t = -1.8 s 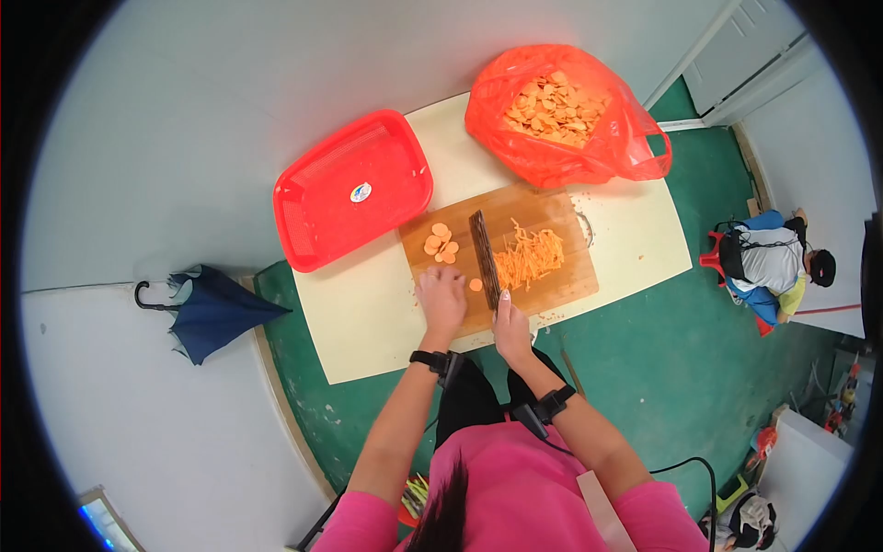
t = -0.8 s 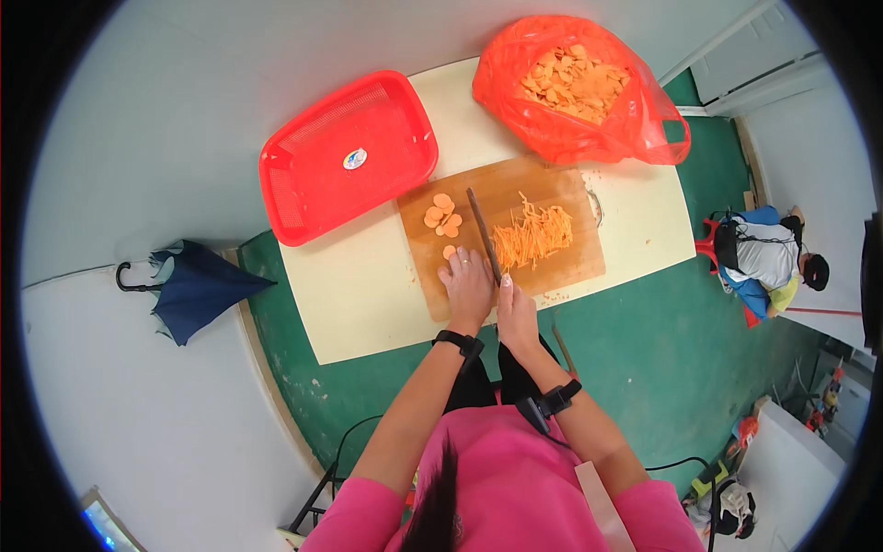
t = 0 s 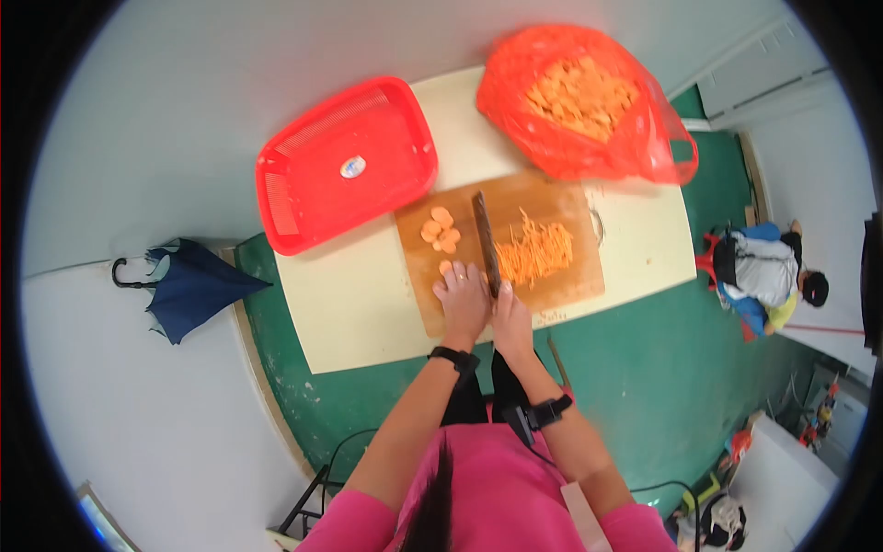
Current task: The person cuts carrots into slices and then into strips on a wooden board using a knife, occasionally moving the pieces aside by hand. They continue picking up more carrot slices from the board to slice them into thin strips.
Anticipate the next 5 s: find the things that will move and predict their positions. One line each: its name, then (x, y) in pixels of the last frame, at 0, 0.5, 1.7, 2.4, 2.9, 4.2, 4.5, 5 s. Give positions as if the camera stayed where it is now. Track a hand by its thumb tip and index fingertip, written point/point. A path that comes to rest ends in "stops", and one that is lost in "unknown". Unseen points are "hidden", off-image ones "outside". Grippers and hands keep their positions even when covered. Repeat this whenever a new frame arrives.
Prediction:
right hand: (504, 285)/(495, 303) (504, 294)/(500, 317) (506, 298)/(501, 322) (507, 295)/(501, 324) (505, 291)/(501, 319) (503, 287)/(500, 316) (506, 293)/(501, 322) (501, 288)/(499, 314)

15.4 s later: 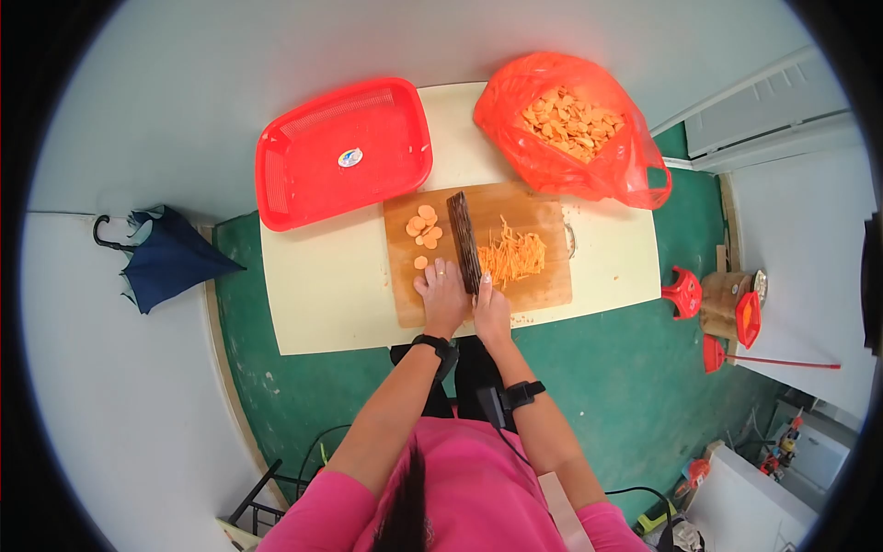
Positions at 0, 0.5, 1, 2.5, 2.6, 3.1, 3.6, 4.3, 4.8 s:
dark-bladed kitchen cleaver: (464, 241) (466, 243) (469, 246) (447, 273) (468, 265) (479, 255) (475, 246) stops
round carrot slice: (421, 262) (421, 262) (419, 263) (391, 282) (412, 283) (443, 270) (460, 266) stops
left hand: (460, 279)/(454, 273) (438, 275)/(439, 271) (404, 261)/(408, 261) (392, 285)/(386, 277) (412, 286)/(406, 277) (443, 273)/(435, 267) (452, 265)/(447, 258) stops
right hand: (486, 275)/(475, 305) (487, 275)/(474, 307) (487, 278)/(477, 308) (477, 301)/(477, 320) (492, 298)/(489, 320) (497, 287)/(477, 316) (492, 282)/(476, 313) (484, 284)/(473, 307) (486, 287)/(475, 308)

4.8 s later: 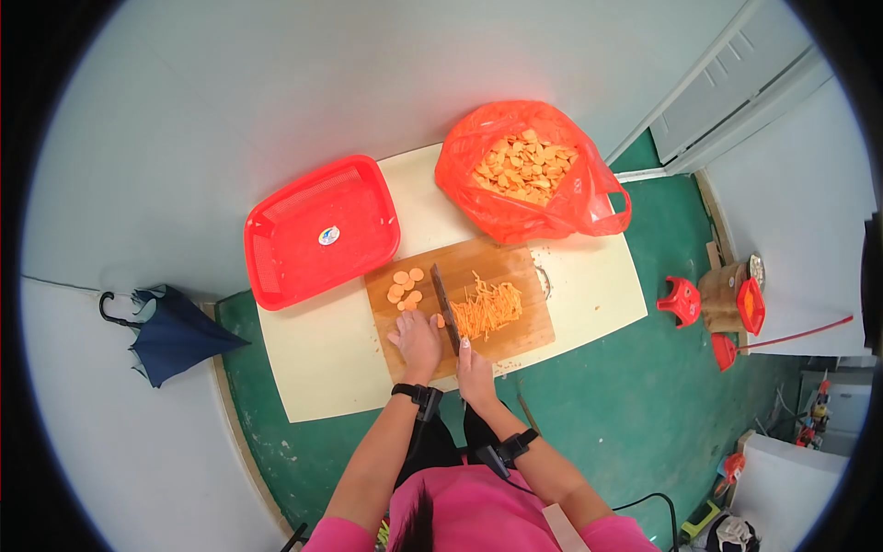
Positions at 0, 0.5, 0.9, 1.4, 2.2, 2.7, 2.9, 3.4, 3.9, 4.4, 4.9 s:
left hand: (431, 319)/(422, 316) (433, 324)/(426, 324) (435, 327)/(429, 326) (415, 330)/(410, 328) (436, 325)/(432, 318) (435, 326)/(431, 319) (438, 325)/(429, 321) stops

